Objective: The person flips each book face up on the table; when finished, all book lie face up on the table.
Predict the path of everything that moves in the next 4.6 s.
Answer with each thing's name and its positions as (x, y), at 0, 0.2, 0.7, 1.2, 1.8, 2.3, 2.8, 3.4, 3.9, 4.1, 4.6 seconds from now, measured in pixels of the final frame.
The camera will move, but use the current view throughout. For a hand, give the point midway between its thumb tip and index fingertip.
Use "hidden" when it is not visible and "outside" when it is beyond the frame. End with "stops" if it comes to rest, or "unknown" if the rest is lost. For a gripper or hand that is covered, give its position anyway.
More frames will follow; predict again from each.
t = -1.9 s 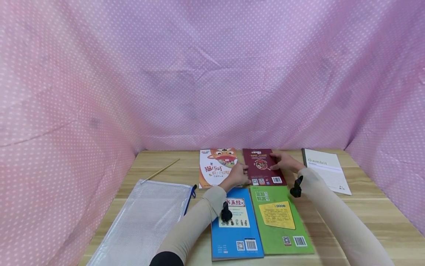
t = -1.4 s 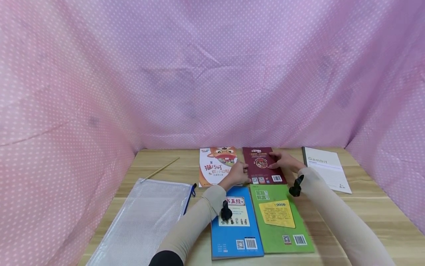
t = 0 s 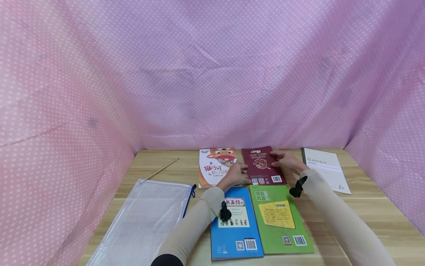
maroon illustrated book: (262, 166) (262, 165) (263, 164) (262, 163) (261, 161) (260, 160) (258, 159) (256, 157) (255, 157) (253, 157) (251, 156)
left hand: (249, 174) (249, 174) (249, 175) (249, 175) (249, 174) (249, 175) (249, 174) (249, 174) (252, 169) (253, 166) (251, 157)
right hand: (271, 158) (272, 157) (274, 155) (275, 152) (271, 147) (268, 144) (264, 142) (260, 141) (258, 142) (257, 142) (253, 143)

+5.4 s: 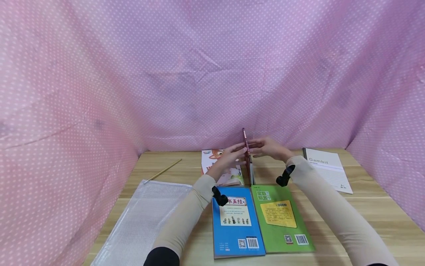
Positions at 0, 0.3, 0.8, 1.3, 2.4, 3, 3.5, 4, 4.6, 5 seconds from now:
maroon illustrated book: (248, 157) (247, 158) (242, 159) (240, 160) (238, 162) (240, 163) (242, 164) (245, 164) (250, 165) (253, 165)
left hand: (245, 146) (243, 146) (237, 147) (234, 148) (230, 151) (230, 154) (230, 156) (232, 157) (236, 160) (239, 162)
right hand: (247, 148) (246, 150) (242, 153) (241, 157) (241, 163) (242, 164) (246, 165) (248, 166) (254, 167) (257, 167)

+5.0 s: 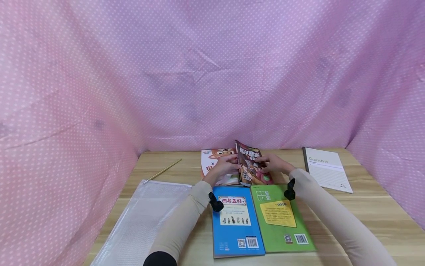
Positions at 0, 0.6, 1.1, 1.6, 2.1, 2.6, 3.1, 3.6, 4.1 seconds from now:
right hand: (257, 167) (259, 166) (261, 167) (262, 167) (265, 167) stops

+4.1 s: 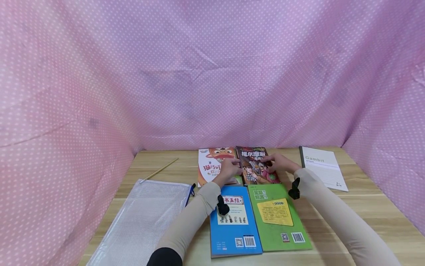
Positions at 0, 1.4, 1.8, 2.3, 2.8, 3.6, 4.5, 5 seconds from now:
left hand: (241, 166) (240, 167) (241, 166) (239, 164) (229, 173) (211, 194) (208, 200) (207, 202)
right hand: (263, 167) (262, 167) (263, 166) (262, 166) (254, 169) (243, 197) (240, 204) (239, 203)

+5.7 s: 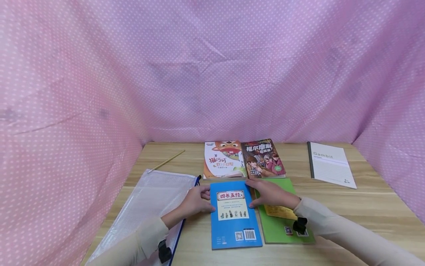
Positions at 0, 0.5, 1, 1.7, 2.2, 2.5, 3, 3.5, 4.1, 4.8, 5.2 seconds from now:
blue book: (234, 213) (234, 212) (234, 212) (235, 211) (236, 209) (237, 207) (238, 206) (240, 205) stops
left hand: (211, 199) (211, 200) (211, 200) (212, 198) (215, 196) (217, 196) (218, 195) (219, 196) (222, 195) (226, 196) (226, 196)
right hand: (245, 196) (246, 196) (246, 193) (248, 191) (250, 187) (250, 184) (249, 182) (248, 181) (248, 179) (247, 177) (245, 177)

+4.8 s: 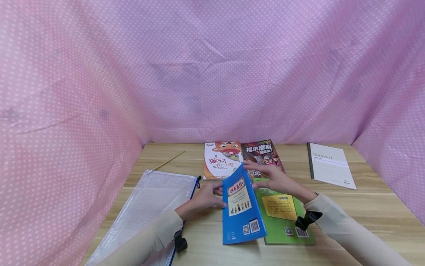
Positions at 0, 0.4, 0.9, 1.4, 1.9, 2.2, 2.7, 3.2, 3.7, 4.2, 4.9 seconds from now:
blue book: (242, 205) (241, 204) (240, 204) (239, 204) (238, 204) (237, 204) (235, 205) (232, 205) (234, 206) (223, 205) (217, 209)
left hand: (226, 196) (226, 196) (226, 196) (229, 196) (235, 194) (237, 190) (234, 183) (229, 180) (223, 178) (214, 175) (205, 183)
right hand: (247, 178) (245, 177) (244, 176) (241, 176) (239, 175) (238, 175) (234, 174) (228, 175) (222, 175) (214, 174) (206, 185)

